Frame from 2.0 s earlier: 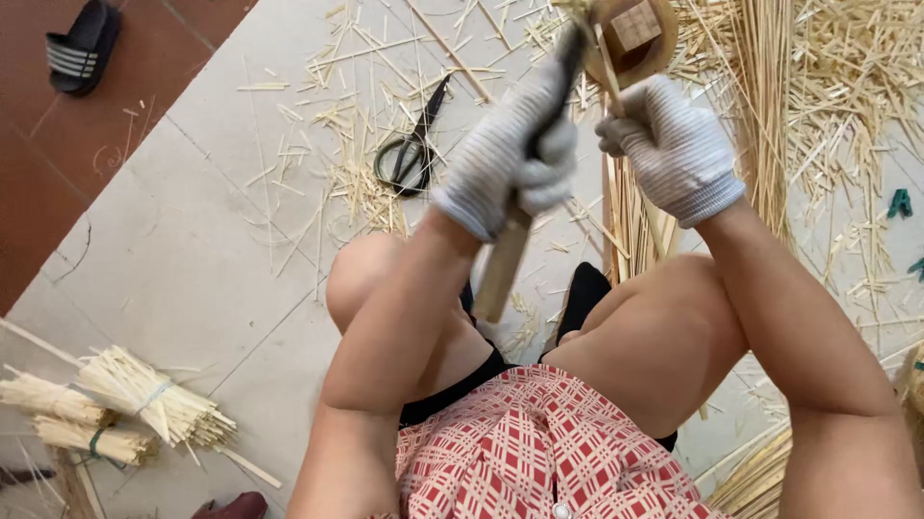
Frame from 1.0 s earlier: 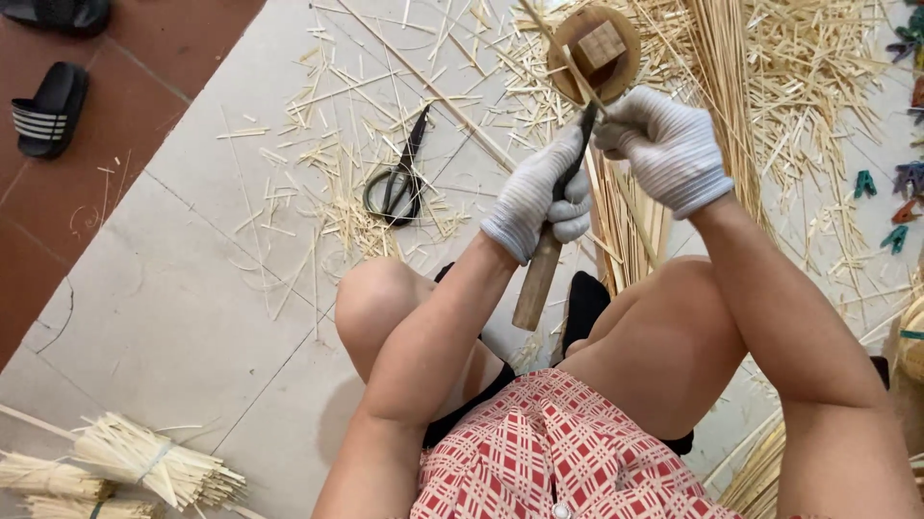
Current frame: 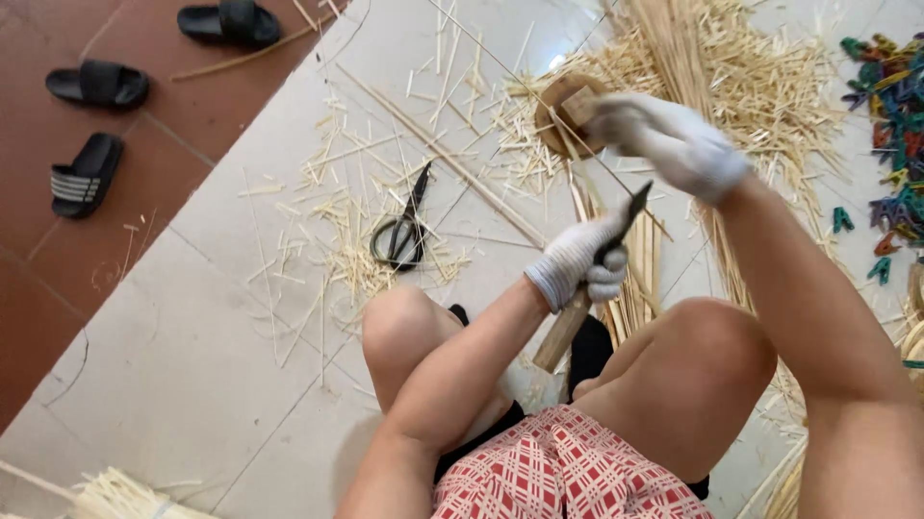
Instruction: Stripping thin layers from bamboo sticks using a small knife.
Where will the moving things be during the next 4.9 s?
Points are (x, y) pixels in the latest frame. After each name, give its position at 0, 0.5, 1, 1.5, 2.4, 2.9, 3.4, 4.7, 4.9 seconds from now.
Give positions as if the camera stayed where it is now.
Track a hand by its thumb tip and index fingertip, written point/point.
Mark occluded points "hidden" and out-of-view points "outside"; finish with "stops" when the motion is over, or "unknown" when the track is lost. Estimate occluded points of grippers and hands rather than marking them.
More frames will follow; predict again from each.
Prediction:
small knife with wooden handle: (595, 274) (580, 261) (544, 261) (449, 266) (505, 308) (467, 297) (442, 282) (401, 270) (307, 264)
thin bamboo strip: (582, 79) (597, 56) (349, 108) (351, 166) (403, 193) (372, 186) (355, 191) (486, 233) (480, 248)
left hand: (621, 203)/(611, 241) (626, 244)/(627, 234) (568, 226)/(572, 192) (456, 223)/(462, 205) (528, 274)/(531, 249) (479, 262)/(473, 234) (454, 246)/(450, 221) (398, 220)/(400, 201) (285, 199)/(301, 192)
right hand: (621, 120)/(596, 111) (607, 81)/(594, 78) (597, 212)/(577, 210) (610, 276)/(602, 285) (551, 253)/(539, 271) (572, 283)/(573, 308) (568, 280)/(574, 301) (593, 275)/(591, 274) (634, 282)/(632, 288)

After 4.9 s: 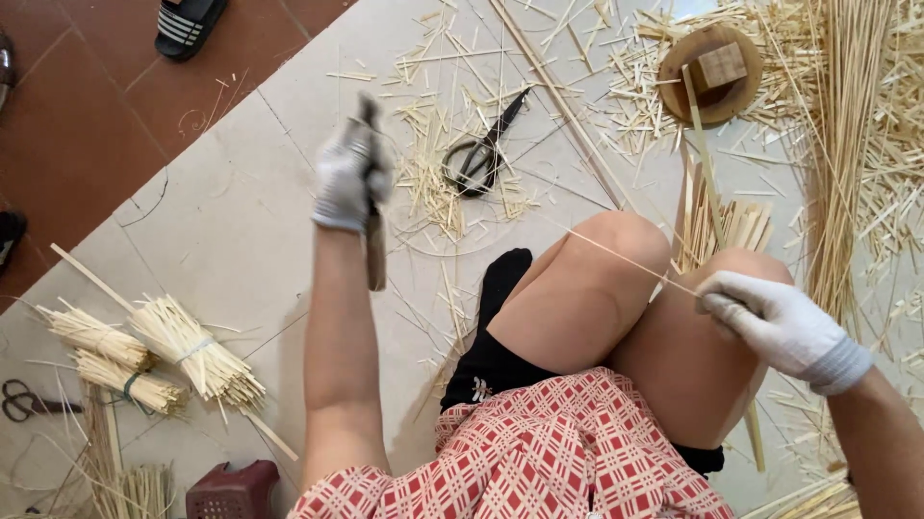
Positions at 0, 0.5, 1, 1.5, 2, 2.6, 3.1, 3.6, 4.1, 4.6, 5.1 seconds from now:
small knife with wooden handle: (371, 193) (519, 266) (567, 294) (517, 264) (551, 287) (558, 303) (448, 227) (389, 195) (380, 244) (498, 276) (513, 266)
thin bamboo strip: (549, 219) (485, 140) (467, 121) (440, 130) (485, 145) (430, 130) (475, 189) (499, 215) (538, 204) (520, 182) (506, 177)
left hand: (363, 121)/(380, 116) (541, 214)/(553, 185) (601, 275)/(612, 244) (539, 226)/(538, 194) (583, 274)/(590, 238) (589, 289)/(596, 257) (457, 185)/(459, 168) (391, 132)/(393, 125) (379, 200)/(376, 189) (502, 209)/(524, 188) (532, 231)/(535, 197)
right hand: (709, 305)/(704, 311) (644, 259)/(642, 248) (634, 270)/(617, 272) (656, 304)/(648, 286) (646, 295)/(642, 315) (625, 291)/(604, 299) (661, 331)/(650, 345) (634, 315)/(626, 318) (670, 308)/(662, 288) (645, 285)/(639, 282) (656, 308)/(648, 324)

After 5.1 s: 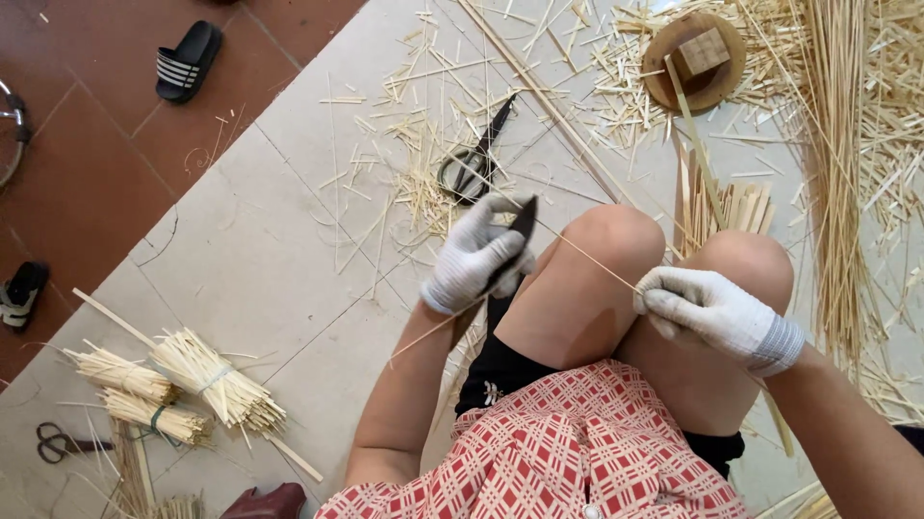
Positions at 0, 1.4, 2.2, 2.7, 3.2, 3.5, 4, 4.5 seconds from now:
small knife with wooden handle: (498, 268) (423, 306) (414, 171) (362, 162) (288, 209) (309, 227) (522, 282) (587, 344)
thin bamboo strip: (534, 92) (534, 92) (624, 153) (599, 146) (601, 154) (605, 143) (911, 203) (856, 184)
left hand: (512, 232)/(514, 198) (432, 272)/(442, 278) (391, 124)/(427, 156) (357, 116)/(384, 119) (250, 173)/(268, 172) (274, 189)/(288, 190) (510, 245)/(558, 224) (601, 351)/(641, 285)
right hand: (648, 297)/(642, 314) (754, 135)/(746, 124) (772, 226)/(756, 220) unknown

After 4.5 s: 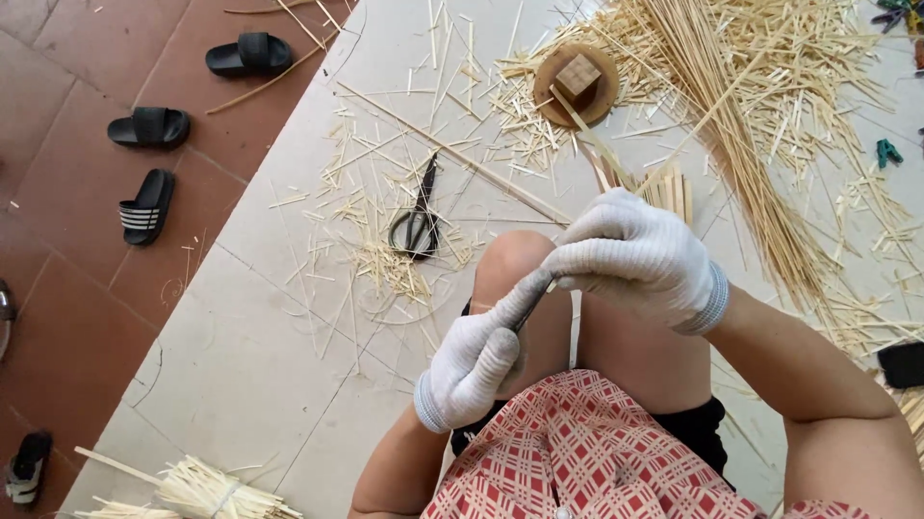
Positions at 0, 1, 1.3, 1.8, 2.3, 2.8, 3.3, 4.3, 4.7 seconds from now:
small knife with wooden handle: (505, 340) (519, 336) (520, 324) (490, 231) (499, 183) (486, 163) (488, 172) (501, 180) (511, 183)
thin bamboo strip: (679, 147) (685, 149) (676, 151) (622, 155) (603, 76) (529, 72) (537, 73) (542, 82) (554, 77)
left hand: (515, 340)/(540, 275) (518, 331)/(554, 278) (520, 312)/(553, 271) (458, 175)/(522, 136) (469, 66)/(508, 91) (476, 85)/(495, 115) (481, 101)/(504, 120) (500, 101)/(518, 126) (523, 108)/(527, 162)
right hand: (562, 287)/(550, 265) (568, 289)/(563, 262) (563, 277)/(555, 258) (593, 158)/(598, 156) (653, 120)/(661, 127) (613, 144)/(612, 134) (616, 148)/(617, 142) (618, 162)/(622, 156) (616, 166)/(625, 159)

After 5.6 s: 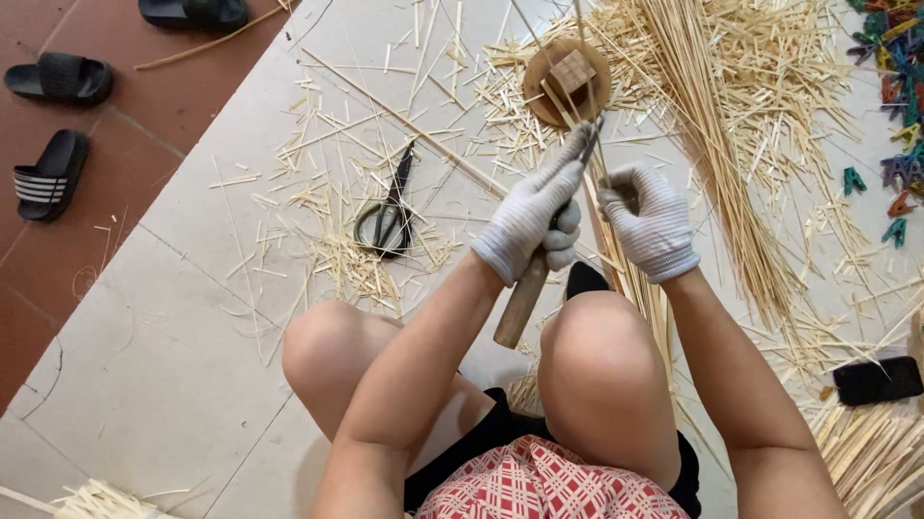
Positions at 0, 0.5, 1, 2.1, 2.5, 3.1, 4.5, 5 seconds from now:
small knife with wooden handle: (553, 231) (565, 243) (560, 231) (499, 184) (574, 237) (478, 177) (442, 171) (383, 153)
thin bamboo strip: (585, 79) (669, 115) hidden (554, 148) (530, 134) (620, 144) hidden hidden
thin bamboo strip: (440, 147) (440, 147) (440, 147) (440, 147) (440, 147) (440, 147) (455, 152) (468, 117)
left hand: (581, 173)/(588, 140) (595, 183)/(608, 163) (587, 175)/(607, 158) (499, 124)/(546, 112) (596, 188)/(591, 241) (485, 132)/(478, 77) (459, 174)/(433, 95) (393, 116)/(363, 81)
right hand: (603, 195)/(608, 186) (640, 188)/(642, 180) (733, 224)/(733, 216) (763, 272)/(755, 265) (640, 214)/(635, 207) (721, 192)/(726, 185) (566, 231)/(564, 217) (624, 208)/(621, 210)

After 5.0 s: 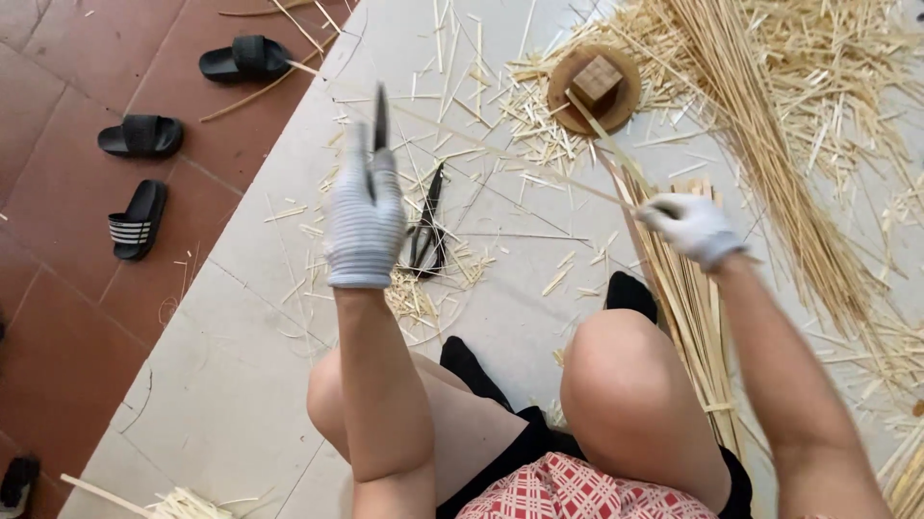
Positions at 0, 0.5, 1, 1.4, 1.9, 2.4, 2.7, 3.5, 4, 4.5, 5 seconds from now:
small knife with wooden handle: (380, 187) (427, 216) (525, 274) (529, 288) (553, 310) (551, 325) (557, 307) (547, 246) (583, 260) (564, 246) (565, 240)
thin bamboo strip: (469, 138) (558, 168) (841, 230) (835, 187) (765, 155) (772, 160) (773, 169) (496, 90) (541, 95) (546, 106) (545, 107)
left hand: (386, 153)/(357, 120) (393, 171)/(430, 209) (546, 230)/(557, 178) (542, 251)/(573, 211) (571, 307)/(611, 260) (578, 321)/(610, 278) (561, 280)/(608, 252) (541, 160)/(561, 186) (595, 180)/(613, 166) (575, 165)/(598, 158) (567, 165)/(589, 147)
right hand: (642, 215)/(640, 217) (783, 264)/(798, 245) (625, 199)/(633, 195) (614, 231)/(605, 212) (626, 271)/(624, 250) (633, 287)/(628, 262) (615, 255)/(622, 248) (625, 167)/(617, 158) (630, 175)/(618, 159) (629, 190)/(612, 179) (626, 192)/(611, 179)

